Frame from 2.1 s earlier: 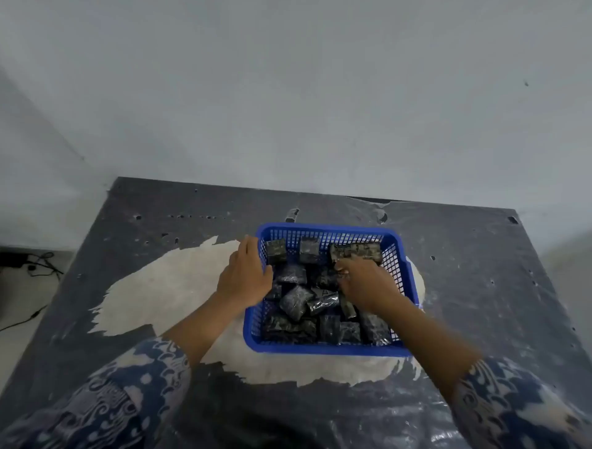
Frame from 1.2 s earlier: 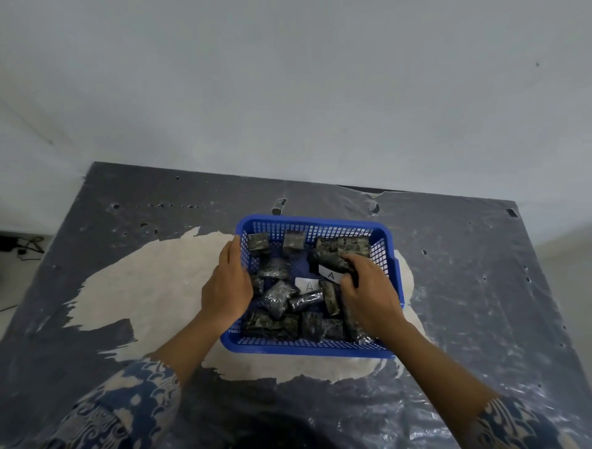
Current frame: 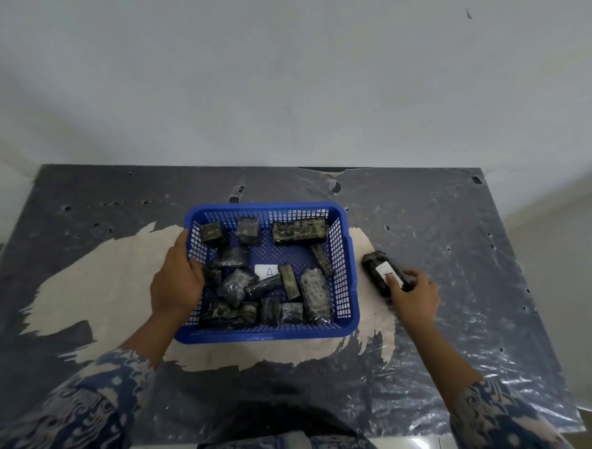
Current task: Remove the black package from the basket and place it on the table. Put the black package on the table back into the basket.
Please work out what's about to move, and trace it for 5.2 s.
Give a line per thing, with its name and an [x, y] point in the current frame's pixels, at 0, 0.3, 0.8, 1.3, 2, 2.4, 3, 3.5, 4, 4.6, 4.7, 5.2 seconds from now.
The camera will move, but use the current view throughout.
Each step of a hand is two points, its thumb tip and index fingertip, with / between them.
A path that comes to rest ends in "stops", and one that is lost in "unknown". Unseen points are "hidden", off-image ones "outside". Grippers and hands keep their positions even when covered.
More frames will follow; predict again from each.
shiny plastic-wrapped black oblong package: [315, 295] [315, 295] [307, 285] [311, 277] [385, 316] [378, 319] hidden hidden hidden [384, 321] stops
long mottled black package with large A label: [300, 231] [300, 231] [300, 231] [300, 231] [300, 231] [300, 231] [300, 231] [294, 232] [293, 240] [285, 248] [284, 250] [303, 249]
right hand: [387, 276]/[404, 274] [385, 262]/[402, 258] [305, 309]/[318, 286] [311, 289]/[319, 282] [383, 313]/[390, 313] [385, 315]/[399, 314] [304, 258]/[302, 242] [309, 248]/[302, 223] [298, 268]/[307, 243] [288, 255]/[302, 254] [275, 259]/[301, 260] [301, 255]/[319, 260]

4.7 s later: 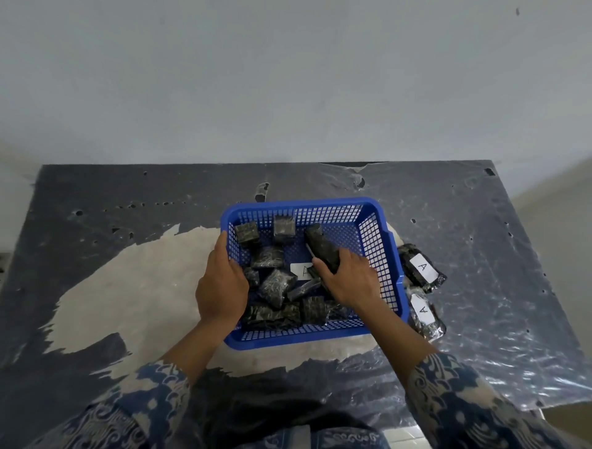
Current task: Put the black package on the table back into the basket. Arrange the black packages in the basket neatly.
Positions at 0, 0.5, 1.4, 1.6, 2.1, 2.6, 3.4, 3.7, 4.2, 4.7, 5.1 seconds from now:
long mottled black package with large A label: [323, 248] [341, 247] [355, 242] [355, 240] [359, 244] stops
grey-black cube package: [284, 230] [284, 230] [284, 230] [284, 230] [283, 226] [307, 231] [331, 232] stops
olive-black cube package: [247, 233] [247, 233] [247, 233] [247, 233] [247, 233] [247, 233] [247, 233] [247, 233] [247, 233] [264, 233] [305, 239]
left hand: [232, 260]/[221, 233] [231, 260]/[219, 233] [232, 259]/[220, 234] [232, 260]/[220, 234] [232, 258]/[221, 232] [230, 260]/[218, 233] [231, 259]/[219, 233] [231, 258]/[220, 233] [244, 256]/[228, 231] [264, 243]/[263, 223] [294, 249]/[294, 231]
right hand: [317, 258]/[338, 257] [343, 253]/[357, 257] [353, 272]/[349, 242] [351, 272]/[349, 242] [270, 230]/[285, 211] [304, 247]/[315, 225] [326, 251]/[338, 234] [323, 249]/[336, 224] [357, 275]/[363, 258] [363, 290]/[365, 271] [362, 291]/[363, 275]

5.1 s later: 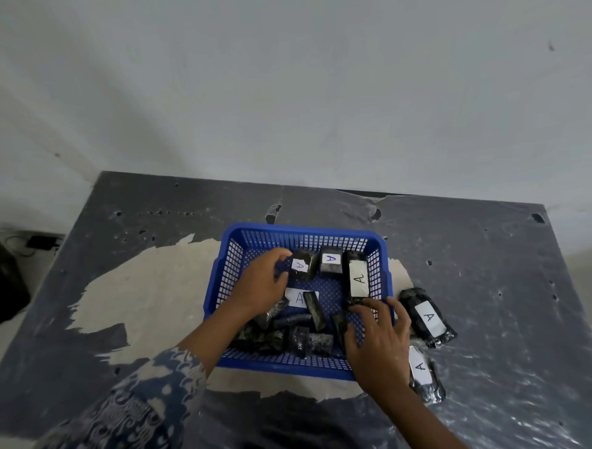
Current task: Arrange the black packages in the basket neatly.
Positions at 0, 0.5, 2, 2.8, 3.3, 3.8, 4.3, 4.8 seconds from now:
shiny grey-black square package: [264, 279] [264, 279] [276, 260] [274, 260] [281, 263] stops
left hand: [287, 274]/[290, 256] [307, 274]/[305, 250] [265, 259]/[272, 252] [273, 256]/[275, 240] [279, 274]/[281, 252] [287, 275]/[290, 254] [243, 285]/[250, 270] [245, 306]/[257, 279]

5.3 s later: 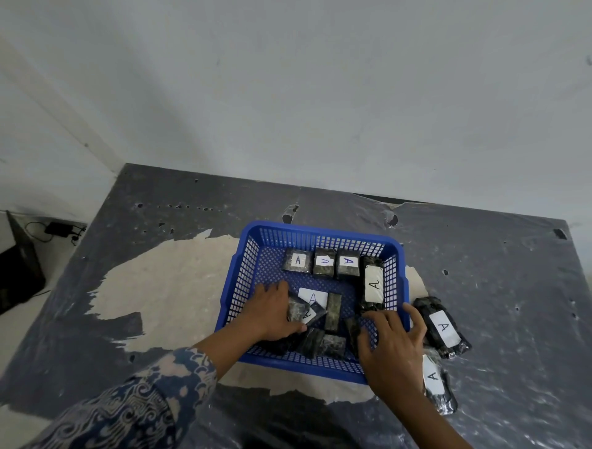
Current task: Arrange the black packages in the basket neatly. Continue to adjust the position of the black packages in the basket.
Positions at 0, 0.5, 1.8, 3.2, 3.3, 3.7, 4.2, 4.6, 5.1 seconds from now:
larger black square package: [294, 308] [274, 277] [266, 263] [270, 260] stops
long black package with yellowish A label: [276, 344] [276, 344] [276, 344] [276, 344] [276, 344] [276, 344] [276, 344] [264, 325] [258, 312]
small black block package: [259, 304] [259, 304] [259, 304] [259, 304] [259, 304] [257, 312] [289, 304] stops
left hand: [306, 327]/[287, 292] [267, 272]/[280, 268] [274, 294]/[264, 263] [214, 284]/[208, 269] [221, 289]/[213, 271] [222, 291]/[217, 272] stops
right hand: [364, 336]/[366, 324] [364, 338]/[367, 324] [365, 332]/[364, 329] [363, 332]/[363, 325] [340, 325]/[339, 320] [262, 310]/[261, 294] [287, 310]/[293, 288] [261, 325]/[266, 328] [265, 312]/[265, 317]

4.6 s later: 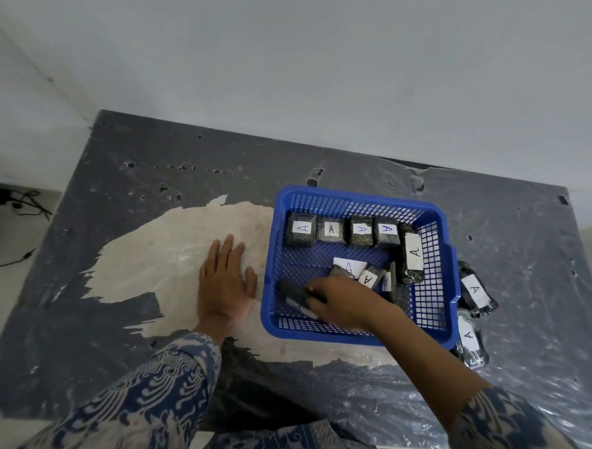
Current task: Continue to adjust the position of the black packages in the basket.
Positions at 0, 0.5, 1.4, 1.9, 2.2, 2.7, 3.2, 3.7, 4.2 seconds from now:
long black package with yellowish A label: [300, 298] [290, 286] stops
slim olive-black package: [389, 280] [389, 280] [389, 280] [397, 280] [340, 254] [304, 255] stops
small black block package: [340, 273] [340, 273] [340, 273] [340, 273] [340, 273] [338, 274] [337, 276] [341, 260] [334, 256]
right hand: [307, 300]/[310, 302] [305, 286]/[304, 291] [314, 287]/[321, 266] [398, 289]/[407, 300] [351, 257]/[350, 248] [315, 253]/[319, 258] [351, 268]/[354, 259] [334, 267]/[347, 253] [347, 256]/[343, 253]

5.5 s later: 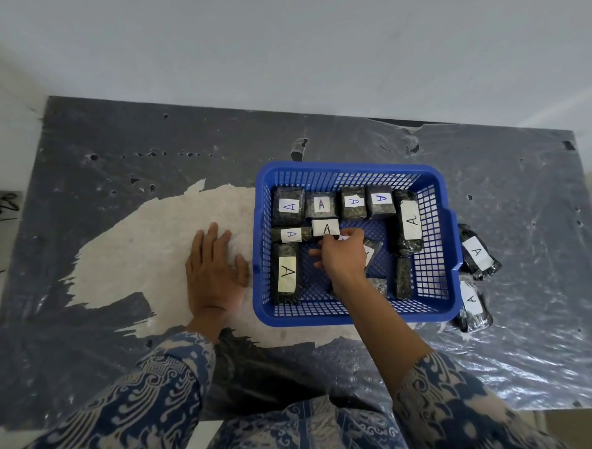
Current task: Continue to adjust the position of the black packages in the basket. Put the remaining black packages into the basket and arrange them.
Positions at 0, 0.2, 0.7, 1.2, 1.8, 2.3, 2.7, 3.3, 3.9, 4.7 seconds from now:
slim shiny grey-black package: [369, 252] [369, 252] [369, 252] [376, 239] [375, 248] [380, 249] [362, 234] stops
flat glossy black square package: [346, 290] [346, 290] [346, 290] [346, 290] [346, 290] [346, 290] [346, 290] [346, 290] [339, 285] [414, 282]
right hand: [330, 236]/[342, 229] [330, 236]/[341, 230] [378, 249]/[387, 241] [382, 241]/[392, 242] [371, 255]/[369, 257] [372, 254]/[366, 255] [352, 234]/[349, 241] [382, 235]/[377, 252] [337, 287]/[346, 267] [426, 266]/[439, 275]

